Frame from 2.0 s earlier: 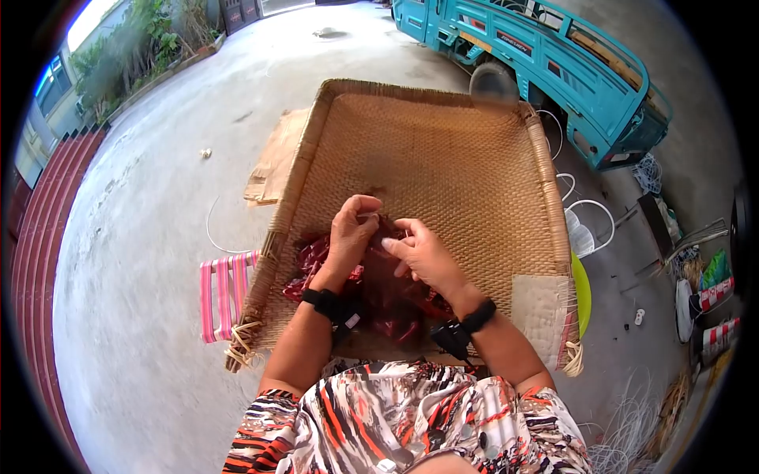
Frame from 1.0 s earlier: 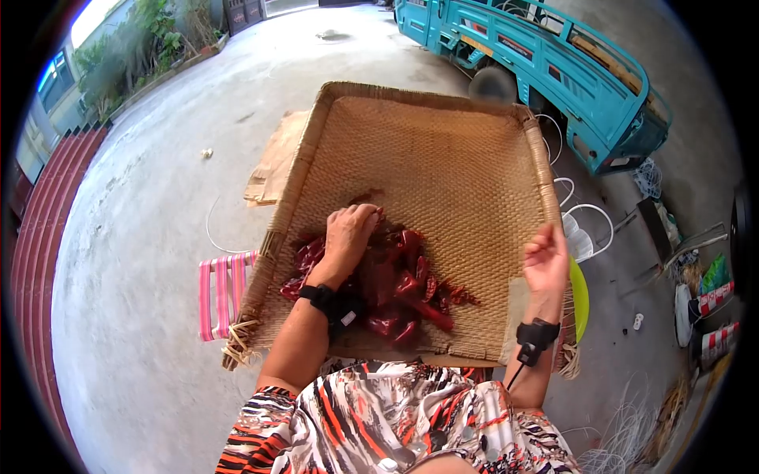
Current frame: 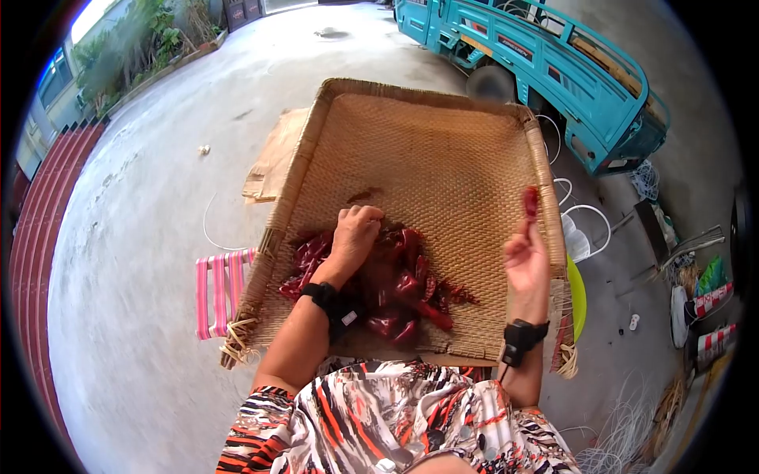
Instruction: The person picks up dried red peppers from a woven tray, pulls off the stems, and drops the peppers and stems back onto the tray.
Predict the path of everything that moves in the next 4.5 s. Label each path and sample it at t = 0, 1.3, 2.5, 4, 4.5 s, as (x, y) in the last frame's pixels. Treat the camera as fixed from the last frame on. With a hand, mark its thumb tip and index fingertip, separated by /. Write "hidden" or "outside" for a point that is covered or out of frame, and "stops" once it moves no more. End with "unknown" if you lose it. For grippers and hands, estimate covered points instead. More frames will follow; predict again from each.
dark red dried pepper: hidden hidden (402, 235) (404, 248) (559, 229)
left hand: (377, 224)/(378, 214) (403, 234)/(404, 220) (395, 222)/(397, 220) (403, 234)/(402, 235) (408, 251)/(409, 239)
right hand: (535, 226)/(527, 220) (427, 226)/(422, 231) (412, 246)/(406, 243) (410, 259)/(408, 245) (559, 235)/(551, 230)

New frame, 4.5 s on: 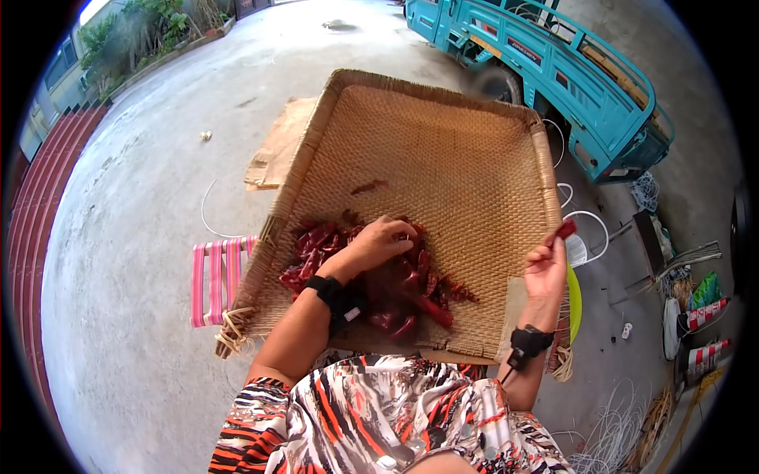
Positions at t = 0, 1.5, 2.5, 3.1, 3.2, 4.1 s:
dark red dried pepper: (404, 233) (578, 233) hidden hidden hidden hidden
thin pepper scrap: (369, 186) (369, 186) (366, 196) (414, 220) (418, 221) (481, 226)
left hand: (411, 245)/(412, 234) (366, 208)/(361, 193) (381, 232)/(371, 227) (382, 234)/(388, 215) (382, 230)/(396, 209) (391, 241)/(405, 235)
right hand: (561, 238)/(553, 233) (574, 245)/(564, 240) (371, 200)/(363, 192) (422, 228)/(415, 216) (430, 230)/(423, 222) (491, 223)/(485, 221)

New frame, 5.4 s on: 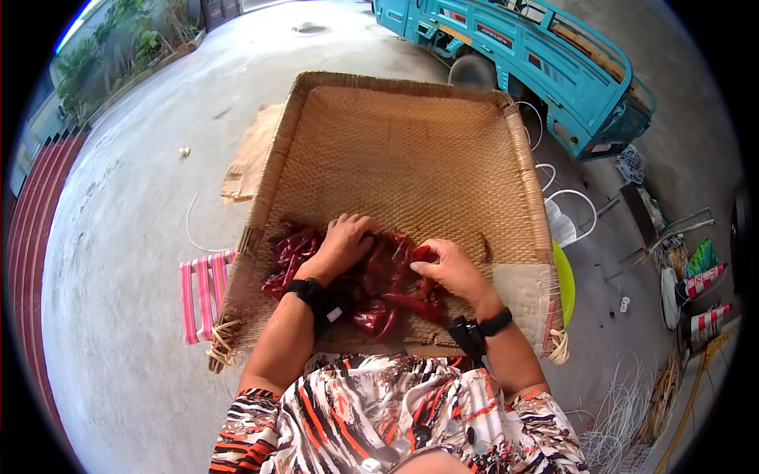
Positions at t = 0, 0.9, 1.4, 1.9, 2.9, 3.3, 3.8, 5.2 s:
broad red dried pepper: hidden hidden hidden hidden hidden hidden (390, 273) (416, 257)
left hand: (369, 240)/(377, 230) (377, 247)/(385, 237) (378, 238)/(379, 229) (386, 232)/(384, 228) (389, 270)/(398, 253) (382, 272)/(397, 258) (371, 264)/(388, 257) (399, 251)/(397, 252)
right hand: (414, 266)/(413, 257) (491, 243)/(499, 230) (485, 247)/(488, 240) (518, 226)/(521, 220) (571, 240)/(562, 235) (424, 254)/(413, 235) (431, 264)/(431, 256) (437, 250)/(434, 246)

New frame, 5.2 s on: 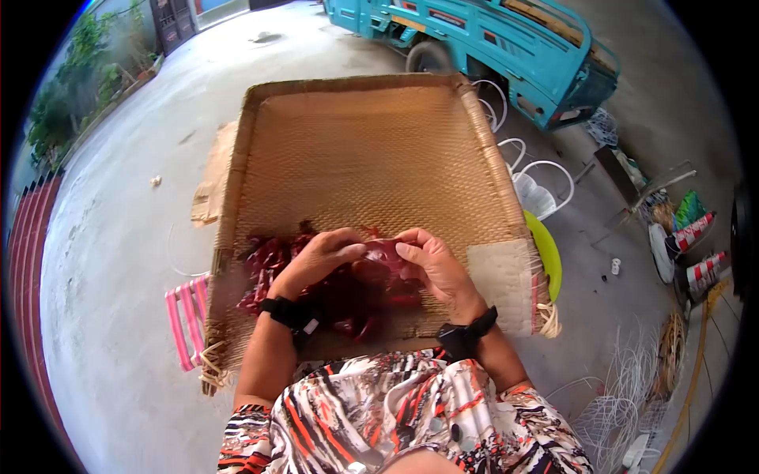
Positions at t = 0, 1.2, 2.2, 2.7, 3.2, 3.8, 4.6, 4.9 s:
orange-red wrinkled pepper: hidden hidden (389, 265) (384, 244) (379, 255) hidden hidden hidden
left hand: (363, 250)/(363, 251) (358, 239)/(362, 235) (348, 252)/(346, 241) (369, 262)/(364, 261) (367, 261)/(368, 264) (336, 246)/(333, 234) (351, 266)/(348, 255) (356, 255)/(354, 248)
right hand: (401, 244)/(397, 240) (399, 245)/(393, 249) (412, 267)/(397, 253) (391, 250)/(387, 241) (395, 248)/(392, 249) (420, 248)/(419, 237) (376, 242)/(380, 229) (379, 244)/(378, 233)

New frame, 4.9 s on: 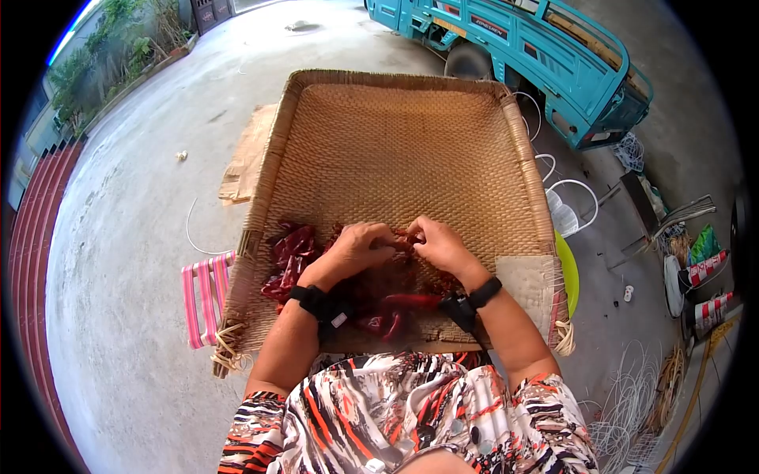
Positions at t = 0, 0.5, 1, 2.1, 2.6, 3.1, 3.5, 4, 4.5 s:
small red pepper piece: (410, 239) (479, 214) (576, 225) hidden hidden hidden hidden hidden hidden
shriveled red pepper: (391, 243) (395, 231) (399, 232) (482, 209) hidden hidden hidden hidden hidden
left hand: (391, 252)/(389, 245) (388, 239)/(389, 234) (390, 239)/(389, 235) (369, 215)/(369, 210) (370, 251)/(368, 238) (370, 257)/(373, 246) (366, 210)/(374, 220) (376, 214)/(386, 227) (378, 263)/(375, 251)
right hand: (412, 243)/(412, 232) (477, 217)/(476, 212) (570, 225)/(578, 220) (486, 224)/(484, 220) (545, 227)/(536, 223) (400, 256)/(401, 245) (385, 253)/(387, 240) (397, 244)/(387, 245) (575, 223)/(568, 214)

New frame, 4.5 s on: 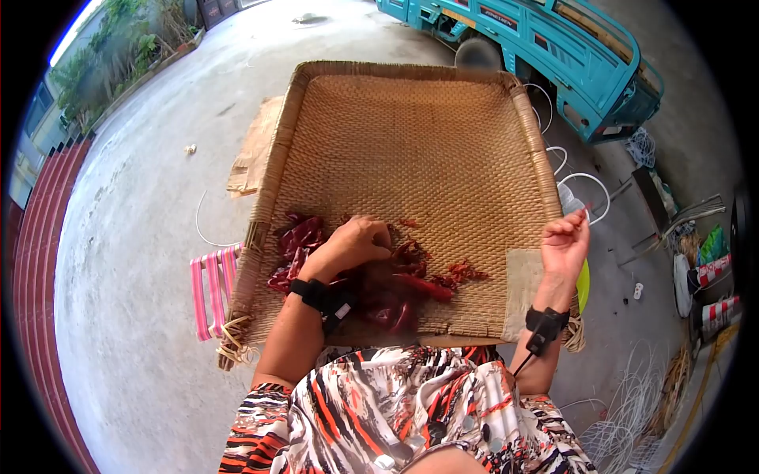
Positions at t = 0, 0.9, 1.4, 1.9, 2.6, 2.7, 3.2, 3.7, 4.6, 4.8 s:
long red dried pepper: (423, 287) (423, 287) (423, 287) (423, 287) (423, 287) (423, 287) (423, 287) (423, 287) (435, 235) (435, 238)
small orange-red pepper: hidden (401, 228) (399, 226) (556, 201) hidden hidden hidden hidden hidden hidden
small bright red pepper: hidden hidden hidden hidden (412, 236) (409, 235) (407, 234) (601, 224) hidden hidden
left hand: (387, 255)/(384, 243) (398, 220)/(395, 222) (393, 213)/(396, 209) (363, 233)/(370, 223) (401, 236)/(398, 239) (400, 231)/(398, 236) (400, 234)/(399, 237) (400, 275)/(401, 258) (404, 238)/(401, 244) (404, 239)/(402, 245)
right hand: (587, 217)/(581, 207) (405, 238)/(405, 227) (411, 232)/(409, 228) (568, 204)/(559, 199) (411, 245)/(414, 230) (405, 245)/(407, 230) (417, 234)/(414, 230) (598, 232)/(593, 221) (460, 235)/(454, 228) (456, 235)/(448, 230)

